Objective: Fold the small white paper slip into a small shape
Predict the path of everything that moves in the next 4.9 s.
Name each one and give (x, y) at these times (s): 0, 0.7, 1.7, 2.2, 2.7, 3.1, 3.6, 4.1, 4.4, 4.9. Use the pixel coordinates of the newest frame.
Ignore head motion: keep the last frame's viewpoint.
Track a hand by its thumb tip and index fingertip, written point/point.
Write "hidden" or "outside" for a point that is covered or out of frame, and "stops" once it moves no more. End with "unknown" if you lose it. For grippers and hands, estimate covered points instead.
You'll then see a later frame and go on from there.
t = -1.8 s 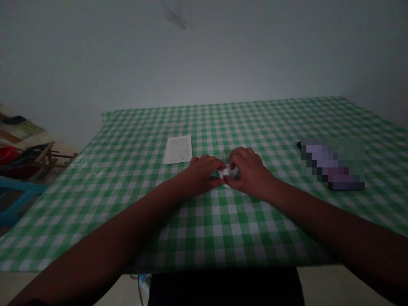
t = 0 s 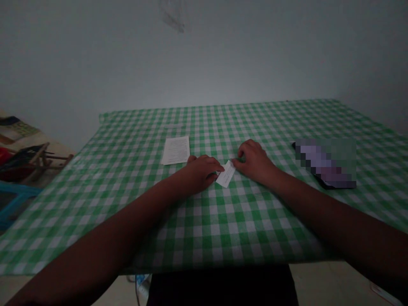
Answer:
small folded white paper slip: (226, 174) (224, 174) (223, 172) (220, 181) (222, 180) (222, 175) (222, 174) (222, 171) (215, 170) (215, 169)
left hand: (217, 176)/(225, 173) (216, 180)/(224, 174) (217, 168)/(223, 161) (222, 195)/(223, 177) (221, 194)/(223, 178) (216, 183)/(222, 182) (219, 181)/(219, 181) (217, 176)/(214, 177) (214, 173)/(211, 173) (212, 173)/(211, 173)
right hand: (234, 161)/(239, 159) (231, 169)/(234, 165) (227, 180)/(225, 179) (229, 186)/(224, 179) (228, 185)/(226, 176) (227, 182)/(224, 181) (226, 177)/(227, 179) (226, 174)/(228, 169) (224, 183)/(214, 174) (225, 186)/(215, 175)

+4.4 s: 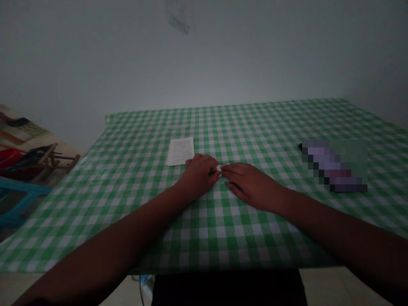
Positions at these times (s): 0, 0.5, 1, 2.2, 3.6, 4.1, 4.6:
small folded white paper slip: (221, 171) (220, 170) (220, 171) (224, 170) (224, 173) (227, 167) (227, 164)
left hand: (219, 174)/(216, 174) (217, 174)/(216, 174) (217, 176)/(220, 171) (222, 176)/(220, 175) (216, 176)/(226, 166) (218, 171)/(221, 166) (217, 164)/(214, 162)
right hand: (229, 185)/(220, 175) (230, 188)/(220, 176) (230, 188)/(219, 175) (233, 181)/(224, 173) (233, 175)/(232, 172) (235, 168)/(238, 169) (235, 167)/(238, 167)

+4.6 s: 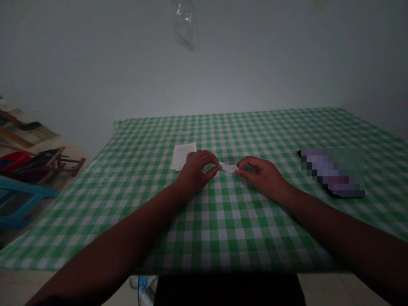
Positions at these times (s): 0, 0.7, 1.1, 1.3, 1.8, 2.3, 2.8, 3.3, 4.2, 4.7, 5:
small folded white paper slip: (228, 168) (229, 168) (229, 167) (230, 163) (231, 163) (230, 162) (230, 160) (229, 159) (233, 171) (232, 159) (236, 163)
left hand: (219, 168)/(217, 166) (221, 171)/(218, 169) (221, 170)/(219, 170) (219, 168)/(218, 166) (219, 169)/(218, 168) (220, 166)/(219, 165) (221, 165)/(217, 155) (221, 163)/(220, 162) (224, 169)/(225, 170) (220, 163)/(220, 164) (234, 179)/(236, 175)
right hand: (237, 171)/(239, 172) (238, 171)/(239, 172) (238, 172)/(238, 172) (242, 166)/(241, 164) (243, 165)/(244, 163) (241, 168)/(241, 168) (240, 163)/(243, 164) (238, 164)/(239, 162) (245, 164)/(243, 169) (240, 161)/(243, 157) (236, 165)/(240, 164)

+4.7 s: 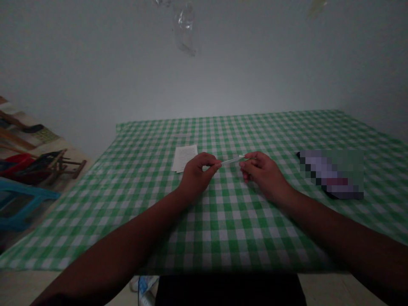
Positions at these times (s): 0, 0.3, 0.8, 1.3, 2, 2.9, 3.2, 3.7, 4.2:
small folded white paper slip: (232, 161) (236, 165) (235, 166) (236, 169) (236, 173) (239, 173) (234, 170) (237, 174) (235, 175)
left hand: (220, 165)/(220, 166) (235, 180)/(236, 176) (234, 180)/(230, 168) (231, 179)/(233, 164) (232, 181)/(235, 170) (233, 180)/(231, 179) (231, 175)/(226, 179) (235, 179)/(228, 186) (231, 173)/(221, 183)
right hand: (240, 163)/(243, 159) (236, 166)/(240, 165) (232, 175)/(237, 173) (234, 173)/(236, 168) (235, 174)/(237, 172) (237, 171)/(234, 170) (239, 170)/(236, 163) (239, 166)/(240, 166) (239, 172)/(240, 169)

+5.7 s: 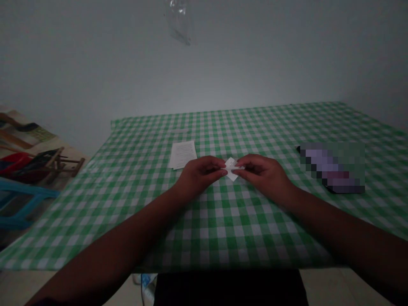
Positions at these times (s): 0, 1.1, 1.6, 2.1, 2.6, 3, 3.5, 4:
left hand: (227, 174)/(225, 168) (228, 172)/(222, 169) (228, 174)/(227, 162) (226, 175)/(225, 171) (227, 172)/(226, 171) (232, 177)/(223, 168) (234, 177)/(230, 177) (230, 177)/(232, 170)

